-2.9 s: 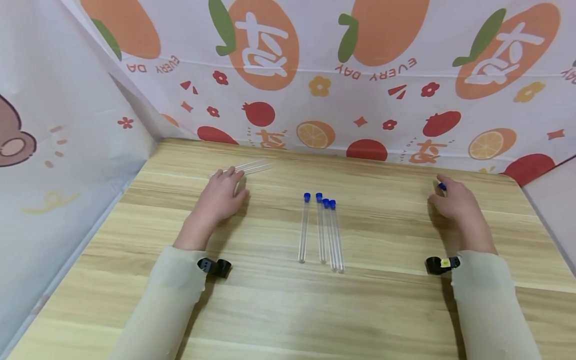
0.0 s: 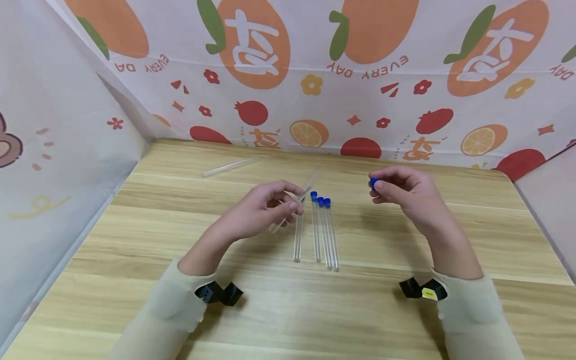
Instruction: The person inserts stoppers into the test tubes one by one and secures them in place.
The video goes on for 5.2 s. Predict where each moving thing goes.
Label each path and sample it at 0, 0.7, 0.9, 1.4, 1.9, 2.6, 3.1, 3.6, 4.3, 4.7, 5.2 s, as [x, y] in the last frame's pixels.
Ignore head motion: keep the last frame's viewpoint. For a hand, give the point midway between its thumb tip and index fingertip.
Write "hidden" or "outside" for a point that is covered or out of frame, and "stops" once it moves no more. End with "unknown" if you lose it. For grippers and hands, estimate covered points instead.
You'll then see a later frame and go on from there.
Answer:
clear test tube: [294, 204] [310, 218] [315, 223] [318, 228] [319, 230] [318, 232] [316, 231] stops
blue stopper: [373, 183] [356, 186] [352, 185] [347, 188] [343, 189] [341, 193] [340, 193] [338, 195] stops
left hand: [285, 202] [304, 216] [309, 218] [313, 226] [315, 229] [314, 228] [314, 229] stops
right hand: [359, 181] [343, 184] [340, 180] [333, 184] [328, 187] [328, 191] [326, 191] [326, 193] [326, 194] [327, 197] [329, 201]

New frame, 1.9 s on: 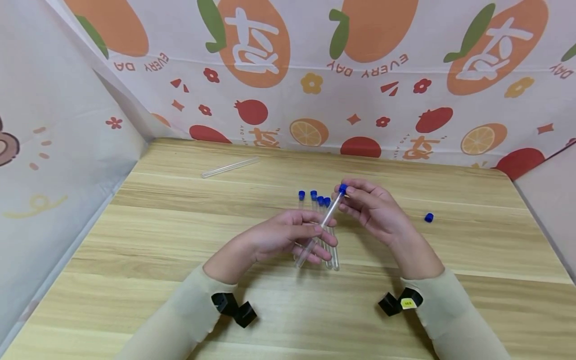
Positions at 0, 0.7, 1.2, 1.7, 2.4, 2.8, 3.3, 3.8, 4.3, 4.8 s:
blue stopper: [343, 188] [341, 192] [340, 192] [339, 194] [339, 193] [339, 195] [339, 197] [337, 202] [337, 198] [344, 189]
right hand: [328, 186] [328, 189] [327, 190] [326, 192] [326, 193] [327, 195] [329, 200] [328, 206] [327, 202] [330, 186]

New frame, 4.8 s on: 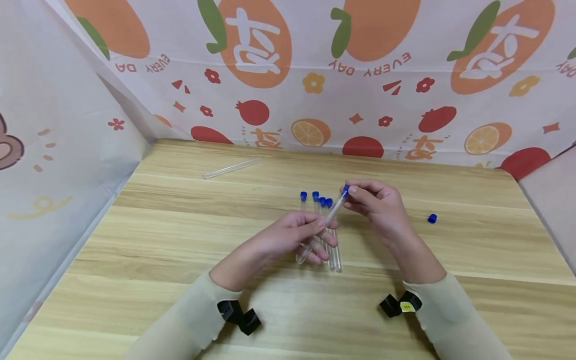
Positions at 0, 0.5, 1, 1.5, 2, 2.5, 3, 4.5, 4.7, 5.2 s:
clear test tube: [323, 226] [321, 229] [333, 237] [356, 238] [357, 241] [354, 243] [347, 244] stops
clear test tube: [232, 168] [232, 168] [232, 168] [232, 168] [232, 168] [232, 168] [232, 168] [233, 169] [235, 170] [258, 178]
blue stopper: [347, 189] [345, 191] [341, 192] [356, 197] [354, 204] [352, 207] [343, 208] stops
left hand: [317, 225] [316, 228] [326, 231] [339, 227] [347, 222] [344, 223] [299, 196] [221, 167] [222, 169] [249, 175]
right hand: [333, 186] [331, 192] [324, 194] [341, 199] [339, 205] [337, 208] [356, 197] [413, 215] [411, 206] [400, 193]

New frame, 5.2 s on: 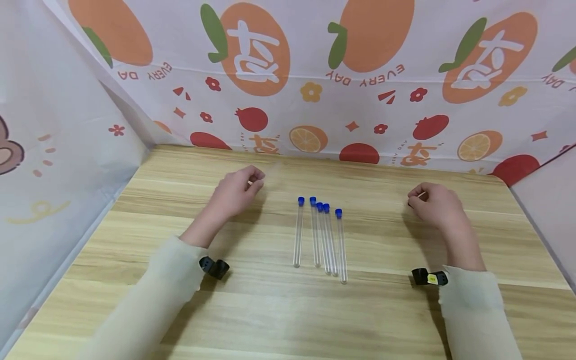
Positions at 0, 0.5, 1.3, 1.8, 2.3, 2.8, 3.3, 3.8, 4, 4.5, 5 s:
clear test tube: [256, 183] [281, 205] [305, 229] [312, 243] [317, 247] [317, 244] [313, 245] [311, 246] [311, 246] [308, 247] [306, 247]
blue stopper: hidden [383, 197] [360, 196] [348, 202] [342, 208] [341, 205] [339, 207] [337, 209] [336, 209] [332, 210] [330, 212]
left hand: [247, 180] [272, 194] [298, 222] [306, 234] [311, 240] [311, 238] [309, 239] stops
right hand: [395, 198] [369, 190] [345, 191] [333, 197] [328, 202] [326, 201] [325, 203] [322, 206] [322, 207] [319, 208] [318, 213]

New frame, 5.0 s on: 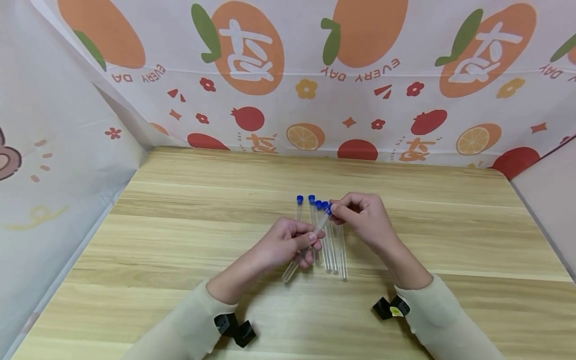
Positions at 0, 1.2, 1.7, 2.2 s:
clear test tube: [307, 246] [320, 238] [320, 240] [336, 246]
blue stopper: [329, 209] [339, 197] stops
left hand: [306, 238] [311, 237] [313, 243] [325, 239]
right hand: [318, 211] [325, 195] [326, 197] [324, 202]

